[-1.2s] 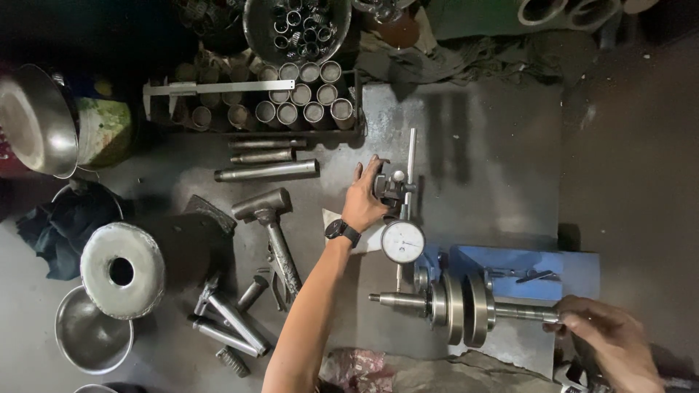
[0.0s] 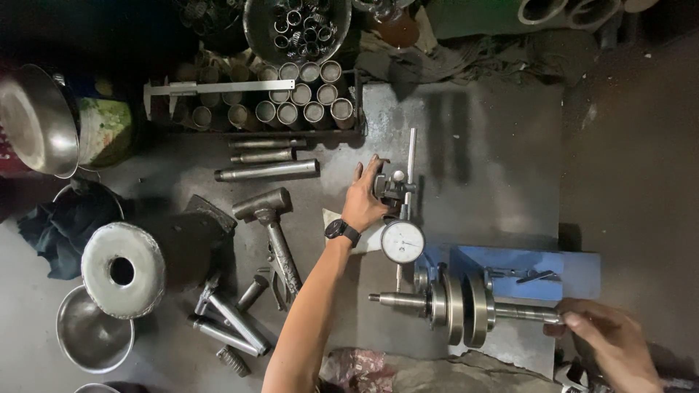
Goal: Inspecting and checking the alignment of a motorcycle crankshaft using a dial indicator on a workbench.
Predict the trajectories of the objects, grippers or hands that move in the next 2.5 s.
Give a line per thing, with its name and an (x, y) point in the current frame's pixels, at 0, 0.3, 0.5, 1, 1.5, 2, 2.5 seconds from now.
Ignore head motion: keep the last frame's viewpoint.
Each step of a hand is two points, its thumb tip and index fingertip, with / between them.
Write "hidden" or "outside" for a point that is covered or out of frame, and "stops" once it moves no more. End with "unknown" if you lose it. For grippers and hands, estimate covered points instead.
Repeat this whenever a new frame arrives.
right hand: (569, 315)/(573, 309) (574, 313)/(568, 307) (568, 317)/(567, 311) (563, 331)/(558, 305) (579, 310)/(575, 309) (564, 328)/(564, 309) (566, 319)/(571, 312)

